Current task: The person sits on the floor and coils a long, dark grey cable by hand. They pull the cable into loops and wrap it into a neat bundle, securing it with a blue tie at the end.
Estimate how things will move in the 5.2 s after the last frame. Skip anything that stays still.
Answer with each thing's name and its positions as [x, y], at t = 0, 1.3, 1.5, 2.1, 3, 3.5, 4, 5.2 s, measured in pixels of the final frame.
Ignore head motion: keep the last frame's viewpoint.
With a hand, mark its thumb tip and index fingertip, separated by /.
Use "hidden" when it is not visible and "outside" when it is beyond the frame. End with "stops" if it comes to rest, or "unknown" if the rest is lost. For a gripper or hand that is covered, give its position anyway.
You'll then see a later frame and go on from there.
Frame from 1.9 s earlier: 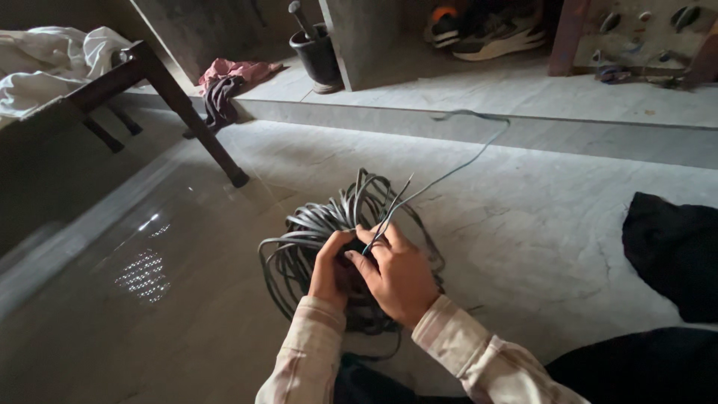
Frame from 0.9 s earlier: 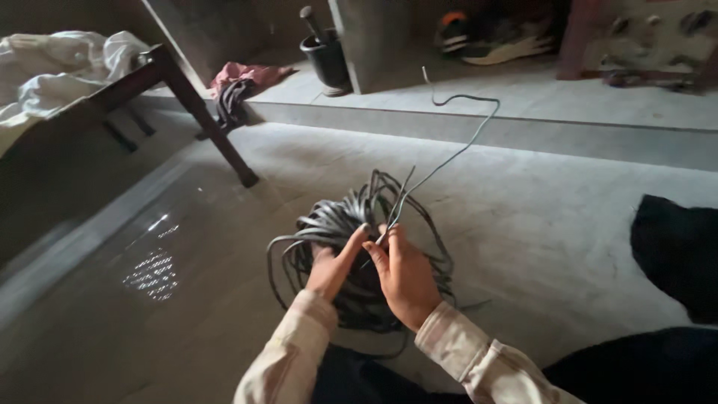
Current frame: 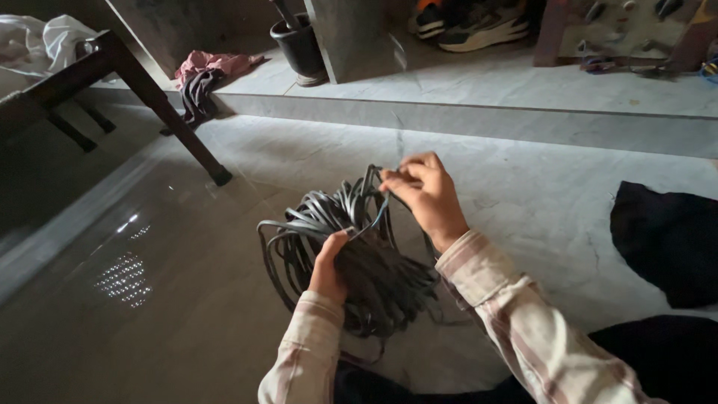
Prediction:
thin blue tie wire: [387, 196] [401, 176] [401, 195] [410, 200] [395, 217] [401, 213] [396, 232] [357, 226]
left hand: [340, 234]/[360, 232] [340, 236]/[354, 236] [342, 235]/[354, 233] [341, 235]/[357, 235] [338, 236]/[357, 234] [335, 233]/[352, 233] stops
right hand: [390, 177]/[391, 185] [402, 156]/[399, 172] [402, 166]/[396, 181] [412, 190]/[421, 184] [385, 225]/[393, 215] [388, 234]/[394, 204] [388, 243]/[402, 221] [383, 236]/[385, 236]

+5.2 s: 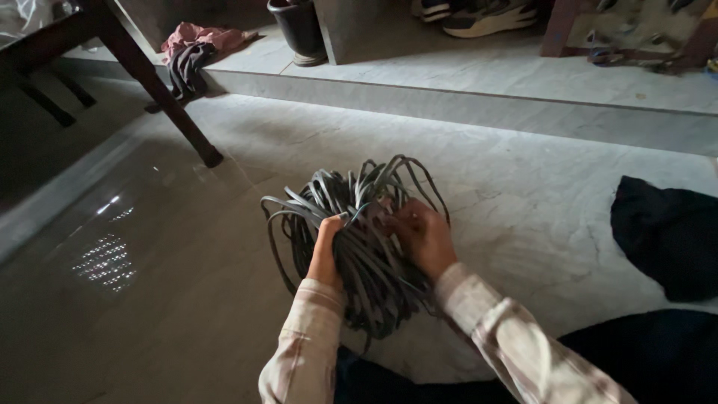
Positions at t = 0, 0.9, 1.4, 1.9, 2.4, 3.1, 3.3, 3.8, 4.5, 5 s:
coil of dark grey cable: [357, 249] [350, 242] [353, 235] [344, 240] [336, 234] [434, 255] [455, 241] [459, 249] [543, 227] [569, 203]
thin blue tie wire: [365, 210] [355, 216] [362, 232] [362, 234] [366, 218] [448, 176] [508, 172] [520, 182] [636, 172] [658, 151]
left hand: [334, 215]/[354, 217] [316, 209]/[347, 201] [316, 239]/[329, 225] [334, 232]/[351, 219] [321, 222]/[344, 207] [405, 188]/[418, 183] [437, 176]/[449, 175] [448, 189]/[458, 192] [525, 185]/[519, 193] [545, 162]/[551, 172]
right hand: [391, 220]/[393, 220] [378, 219]/[369, 223] [347, 260]/[353, 235] [352, 265]/[361, 239] [346, 252]/[377, 193] [441, 206]/[458, 162] [488, 207]/[499, 162] [502, 216]/[506, 182] [592, 197]/[620, 161] [626, 170]/[676, 130]

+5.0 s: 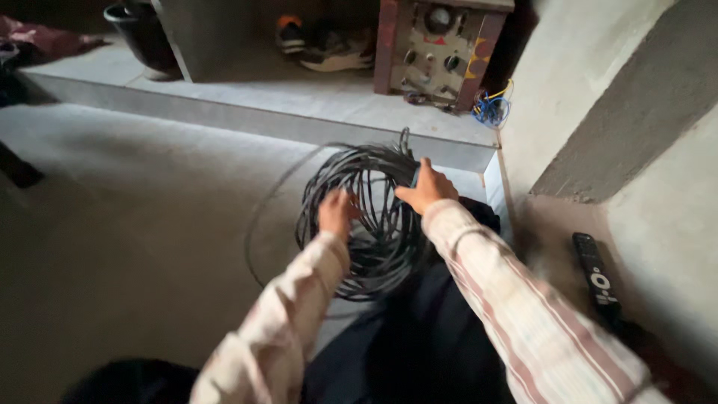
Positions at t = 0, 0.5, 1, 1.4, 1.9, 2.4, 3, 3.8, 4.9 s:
coil of dark grey cable: [368, 221] [386, 227] [376, 223] [371, 203] [385, 175] [386, 178] [383, 175] [380, 180] [376, 177]
thin blue tie wire: [416, 177] [437, 171] [409, 166] [414, 155] [371, 158] [389, 159] [364, 173] [338, 158] [395, 154]
left hand: [348, 188]/[354, 196] [362, 185]/[365, 195] [350, 193]/[352, 196] [337, 170]/[341, 178] [342, 149]/[341, 155] [363, 155]/[365, 156] [354, 173]/[367, 170] [326, 152]/[327, 171] [381, 156]/[379, 171]
right hand: [398, 193]/[425, 161] [417, 188]/[437, 162] [395, 179]/[420, 158] [397, 169]/[421, 152] [407, 147]/[416, 128] [415, 156]/[436, 127] [413, 154]/[435, 129] [413, 157]/[425, 138] [405, 161]/[427, 133]

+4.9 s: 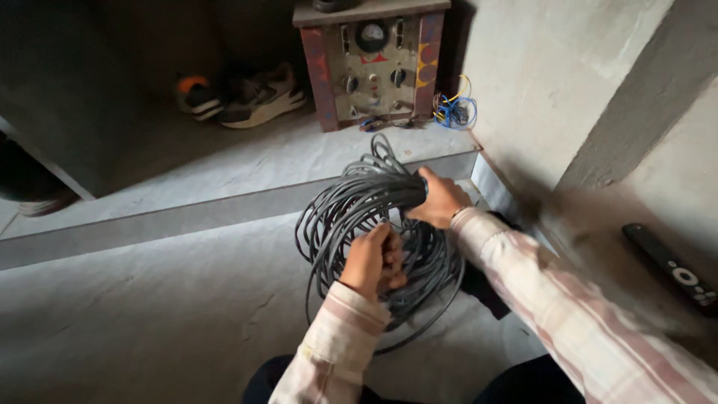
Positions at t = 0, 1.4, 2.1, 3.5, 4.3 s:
coil of dark grey cable: [379, 241] [365, 253] [350, 263] [370, 269] [368, 265]
thin blue tie wire: [398, 213] [396, 233] [389, 276] [433, 238] [402, 223]
left hand: [387, 227]/[393, 248] [377, 253]/[380, 270] [404, 308]/[408, 326] [375, 234]/[402, 190] [360, 228]/[388, 193]
right hand: [408, 214]/[420, 171] [392, 233]/[419, 187] [398, 248]/[409, 203] [463, 240]/[453, 250] [406, 202]/[402, 209]

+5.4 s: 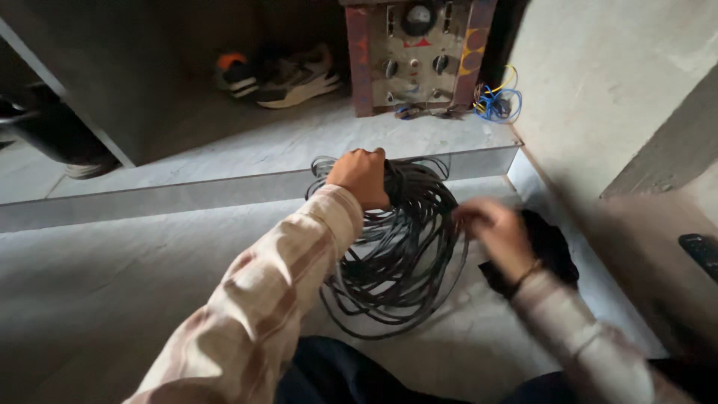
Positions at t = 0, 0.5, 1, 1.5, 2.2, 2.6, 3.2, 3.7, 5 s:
coil of dark grey cable: [393, 241] [380, 257] [371, 255] [368, 253] [371, 256] [375, 255] [370, 252] [361, 251] [375, 263]
thin blue tie wire: [395, 180] [369, 195] [348, 196] [344, 193] [347, 197] [353, 195] [339, 195] [356, 254] [365, 210]
left hand: [382, 197]/[375, 167] [368, 236]/[351, 200] [354, 231]/[336, 203] [352, 230]/[332, 195] [356, 227]/[340, 210] [360, 227]/[337, 208] [346, 222]/[329, 202] [334, 194]/[325, 198] [376, 233]/[359, 187]
right hand: [466, 226]/[453, 219] [365, 264]/[362, 236] [357, 259]/[355, 240] [341, 259]/[347, 233] [347, 275]/[346, 251] [345, 253]/[345, 248] [353, 282]/[344, 275] [383, 276]/[387, 273] [369, 190]/[367, 195]

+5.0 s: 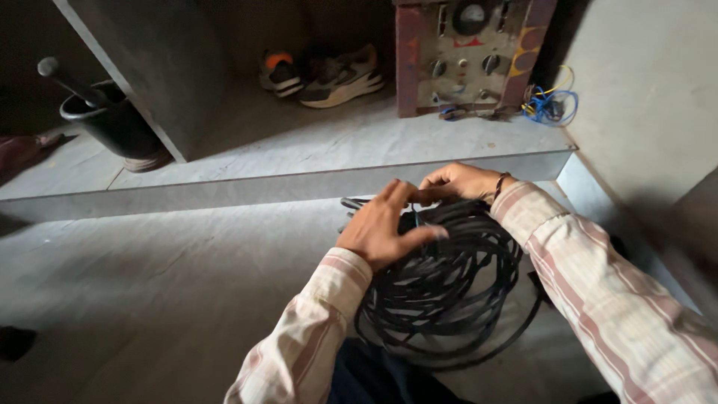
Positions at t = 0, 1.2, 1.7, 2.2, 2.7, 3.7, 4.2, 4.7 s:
coil of dark grey cable: [440, 273] [455, 260] [458, 256] [452, 260] [451, 264] [456, 266] [446, 264] [437, 263]
thin blue tie wire: [416, 215] [441, 196] [440, 195] [434, 207] [430, 213] [441, 223] [435, 214] [430, 197]
left hand: [444, 241]/[423, 192] [448, 235]/[427, 194] [449, 230]/[424, 193] [444, 184]/[422, 192] [436, 192]/[419, 200] [439, 189]/[414, 208] [416, 182]/[415, 180] [423, 164]/[410, 190]
right hand: [422, 194]/[418, 200] [451, 277]/[444, 260] [435, 264]/[441, 233] [415, 266]/[417, 243] [418, 278]/[419, 247] [424, 278]/[426, 260] [443, 248]/[443, 255] [429, 225]/[434, 200]

